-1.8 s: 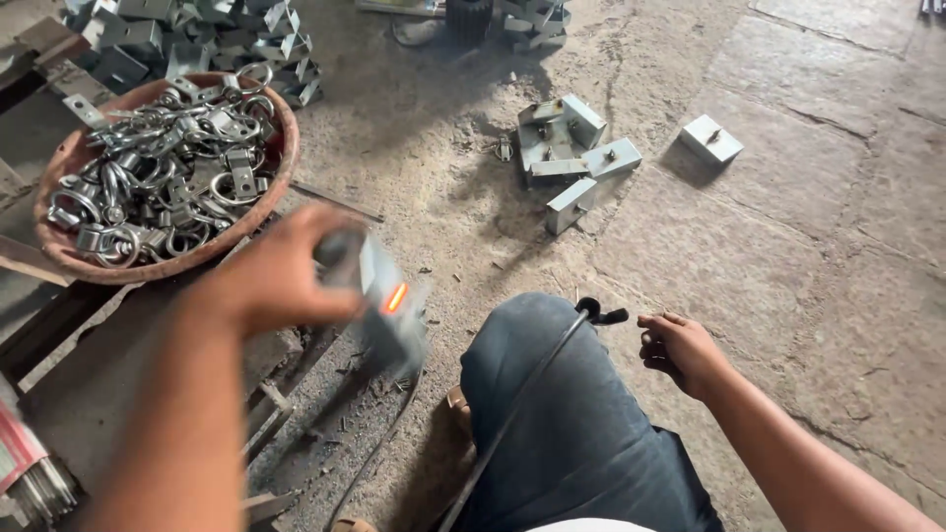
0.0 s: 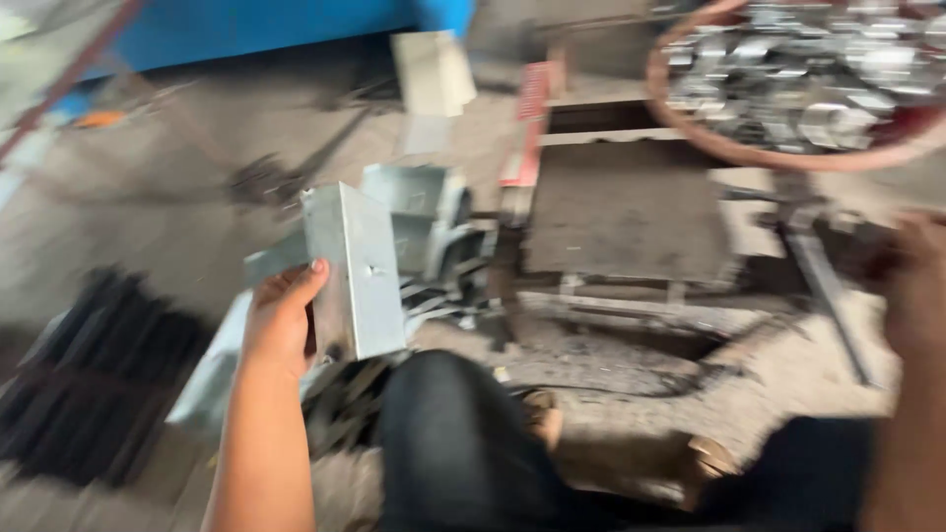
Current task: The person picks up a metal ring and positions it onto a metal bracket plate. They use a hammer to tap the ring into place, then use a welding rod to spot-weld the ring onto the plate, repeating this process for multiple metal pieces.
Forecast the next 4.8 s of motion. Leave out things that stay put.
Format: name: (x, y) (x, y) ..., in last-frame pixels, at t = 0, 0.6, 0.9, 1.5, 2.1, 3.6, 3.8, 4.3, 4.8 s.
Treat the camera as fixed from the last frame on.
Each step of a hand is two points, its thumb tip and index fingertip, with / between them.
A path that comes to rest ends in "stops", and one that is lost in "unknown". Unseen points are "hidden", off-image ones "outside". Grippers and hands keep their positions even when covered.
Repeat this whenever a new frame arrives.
slotted galvanized metal box: (355, 270) (692, 289) (782, 261) (782, 261) (663, 273) (651, 286) (651, 289) (644, 295) (619, 211)
steel ring with hinged tab: hidden (668, 125) (668, 125) (662, 189) (630, 252) (646, 267) (643, 270) (644, 272) (620, 206)
steel-handled hammer: (817, 281) (817, 281) (817, 281) (817, 281) (821, 260) (837, 275) outside (786, 315) (831, 265)
left hand: (323, 265)/(338, 271) (663, 300)/(625, 316) (737, 166)/(705, 164) (663, 146)/(663, 149) (652, 212)/(651, 213) (652, 244)/(650, 234) (638, 240)/(634, 229) (641, 243)/(639, 228) (638, 295)/(630, 270)
right hand: (901, 215)/(894, 213) (740, 285)/(740, 279) (717, 298)/(718, 285) (775, 252)/(811, 209) (816, 279)/(849, 263) (825, 363)/(845, 353) outside (790, 367)/(822, 372) (838, 305)/(848, 282)

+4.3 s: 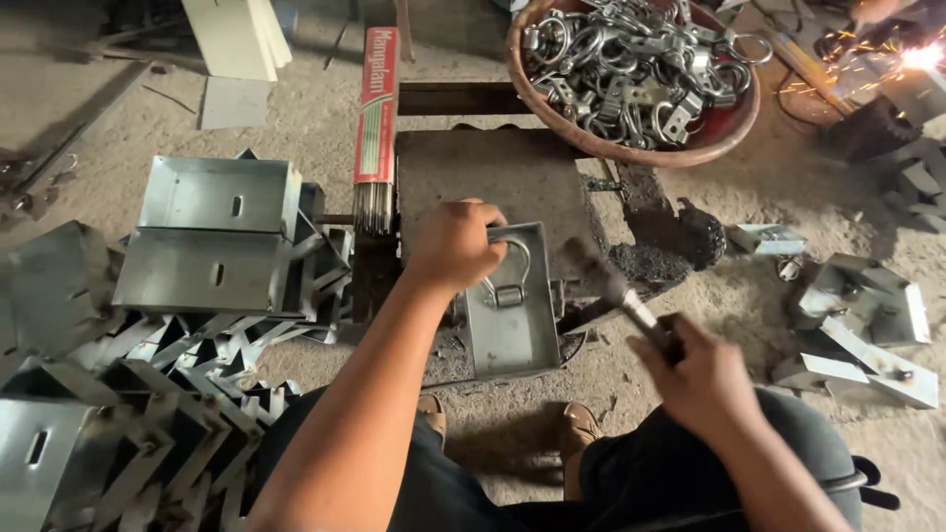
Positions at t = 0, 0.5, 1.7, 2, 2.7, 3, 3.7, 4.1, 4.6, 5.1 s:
slotted galvanized metal box: (510, 301) (477, 213) stops
steel ring with hinged tab: (507, 269) (479, 203) (490, 198) (485, 195) (485, 199) (485, 201) hidden hidden hidden hidden
steel-handled hammer: (633, 307) (658, 245) (657, 275) stops
black welding electrode holder: (872, 485) (872, 485) hidden hidden (606, 246) (602, 253) (596, 267) (590, 269) stops
left hand: (501, 245)/(498, 229) (504, 300)/(494, 275) (478, 192)/(481, 184) (475, 188)/(472, 185) (474, 195)/(472, 185) stops
right hand: (637, 349)/(661, 348) (664, 276)/(670, 254) unknown

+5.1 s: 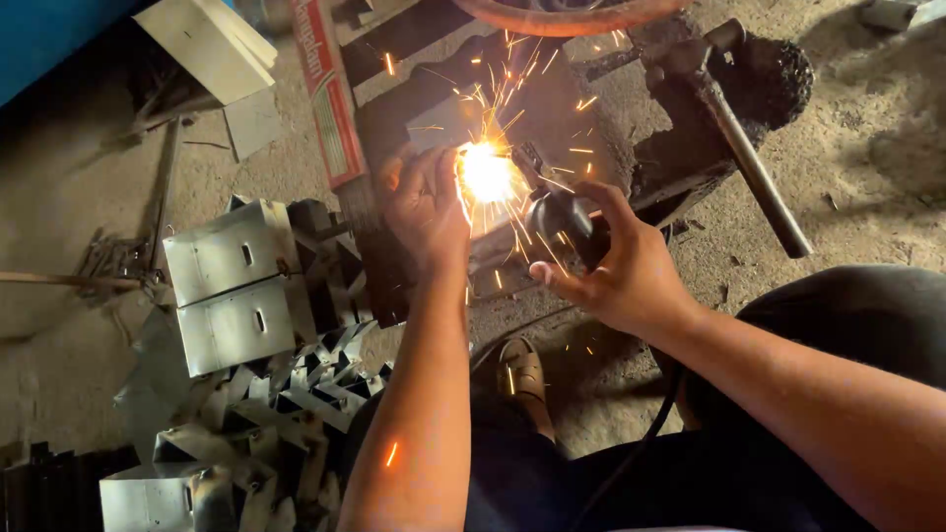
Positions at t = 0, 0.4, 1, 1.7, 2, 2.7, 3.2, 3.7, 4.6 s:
slotted galvanized metal box: (470, 163) (470, 163) (470, 163) (442, 201) (476, 185) (453, 195) stops
steel ring with hinged tab: hidden (463, 155) (448, 172) (431, 179) (471, 162) (444, 193) (436, 190) stops
black welding electrode holder: (559, 216) (585, 185) (592, 152) (658, 127) (688, 118) (524, 218) (522, 229) (538, 220) (540, 221)
left hand: (454, 159)/(445, 152) (451, 159)/(439, 156) (463, 201)/(394, 196) (398, 298)/(491, 260) (432, 279)/(510, 242) (422, 266)/(338, 195) (567, 426)/(555, 374) (582, 385)/(568, 346) (580, 381)/(568, 336)
right hand: (537, 269)/(573, 190) (552, 231)/(598, 160) (567, 191)/(609, 136) (644, 128)/(671, 98) (693, 123)/(698, 92) (510, 264)/(525, 192) (511, 269)/(527, 195) (526, 262)/(536, 193) (536, 263)/(542, 199)

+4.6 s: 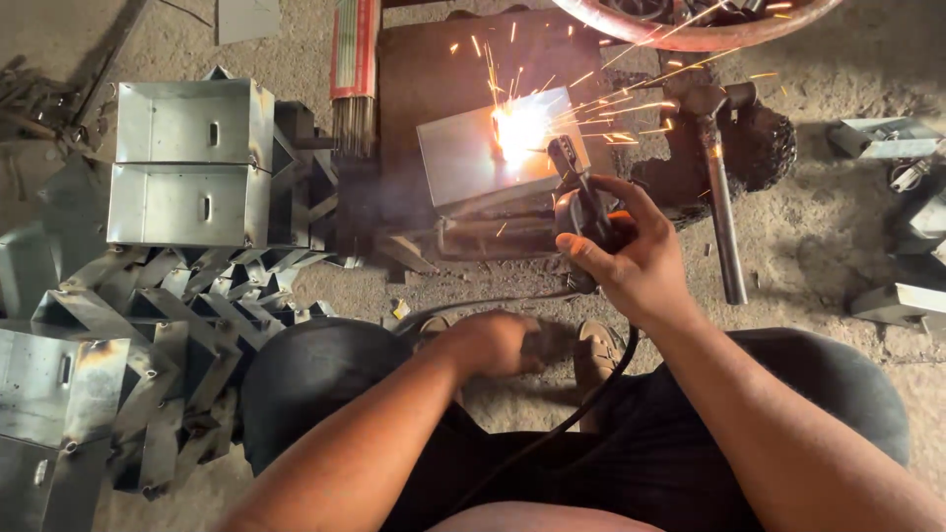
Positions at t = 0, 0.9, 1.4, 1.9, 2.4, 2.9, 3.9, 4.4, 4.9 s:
slotted galvanized metal box: (503, 151) (503, 151) (503, 151) (503, 151) (503, 151) (503, 151) (503, 151) (529, 143) (681, 260)
steel ring with hinged tab: (487, 136) (487, 136) (487, 136) (487, 136) (487, 136) (487, 136) (487, 136) (546, 121) (707, 293)
black welding electrode holder: (581, 204) (497, 225) (492, 226) (492, 224) (488, 224) (494, 223) (912, 469) (853, 448) (890, 449)
left hand: (538, 374)/(535, 329) (554, 384)/(548, 345) (555, 377)/(559, 342) (558, 374)/(564, 332) (545, 361)/(567, 330) (553, 372)/(560, 333) (466, 215)/(421, 101) (497, 196)/(452, 52) (701, 299)/(782, 204)
right hand: (564, 242)/(586, 184) (522, 263)/(518, 213) (522, 257)/(517, 212) (520, 255)/(518, 211) (521, 255)/(518, 210) (525, 253)/(524, 212) (937, 450)/(903, 433) (877, 451)/(854, 448) (939, 418)/(922, 417)

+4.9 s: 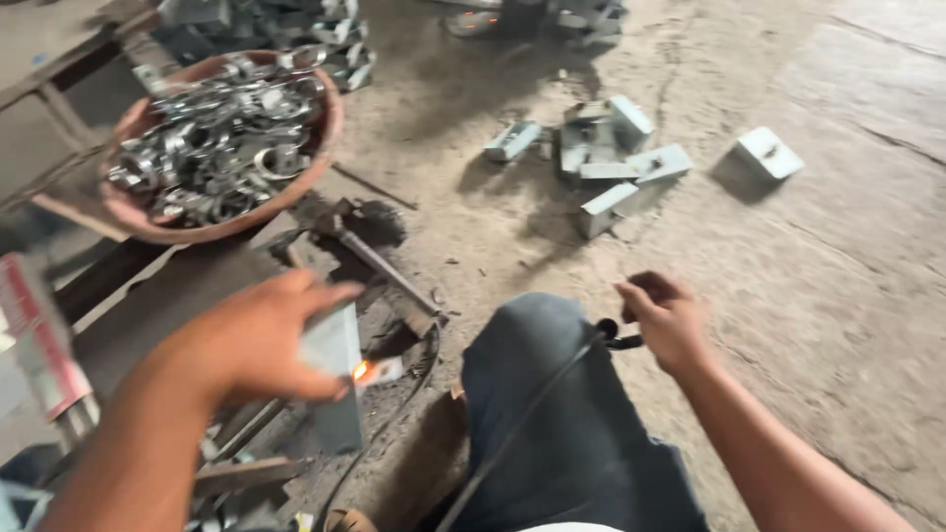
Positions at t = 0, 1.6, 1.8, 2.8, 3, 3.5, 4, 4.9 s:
slotted galvanized metal box: (334, 369) hidden hidden (552, 179) stops
slotted galvanized metal box: hidden outside outside (285, 437) stops
steel ring with hinged tab: (378, 369) hidden hidden hidden (541, 172) stops
steel ring with hinged tab: (276, 163) (276, 163) (276, 163) (276, 163) (276, 163) (259, 208) (209, 376) (229, 403)
left hand: (339, 396)/(358, 285) outside outside (268, 323)/(254, 320) (293, 204)/(271, 204) (240, 195)/(239, 190) (142, 350)/(196, 326) (177, 382)/(187, 381)

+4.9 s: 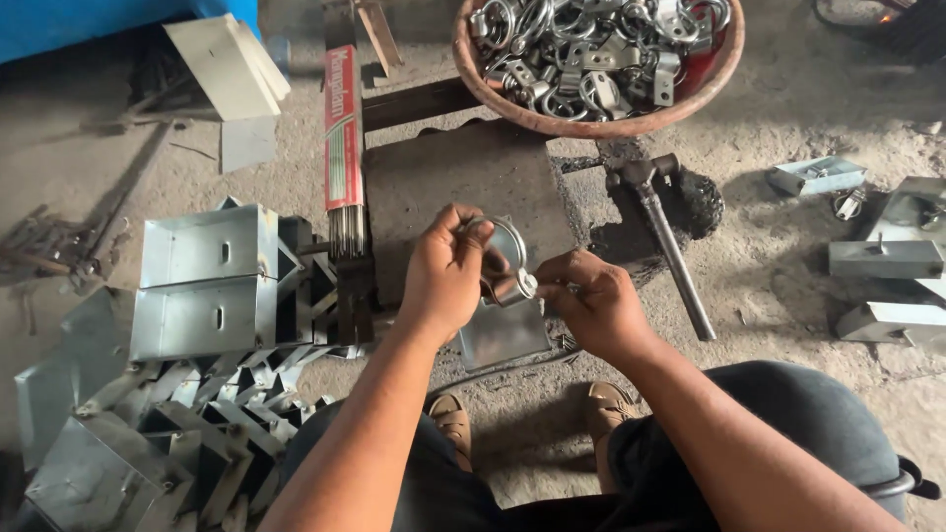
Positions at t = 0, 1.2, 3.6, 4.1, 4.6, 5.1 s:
slotted galvanized metal box: (500, 313) (519, 276) (483, 210) stops
steel ring with hinged tab: (506, 266) (500, 251) (476, 201) (480, 204) stops
steel-handled hammer: (667, 244) (845, 328) (678, 233) stops
black welding electrode holder: (916, 480) hidden hidden (723, 237) (556, 260) (548, 264)
left hand: (491, 224)/(493, 227) (486, 223)/(481, 214) (462, 197)/(466, 187) (466, 197)/(468, 190) stops
right hand: (543, 289)/(541, 277) (643, 315)/(660, 266) unknown

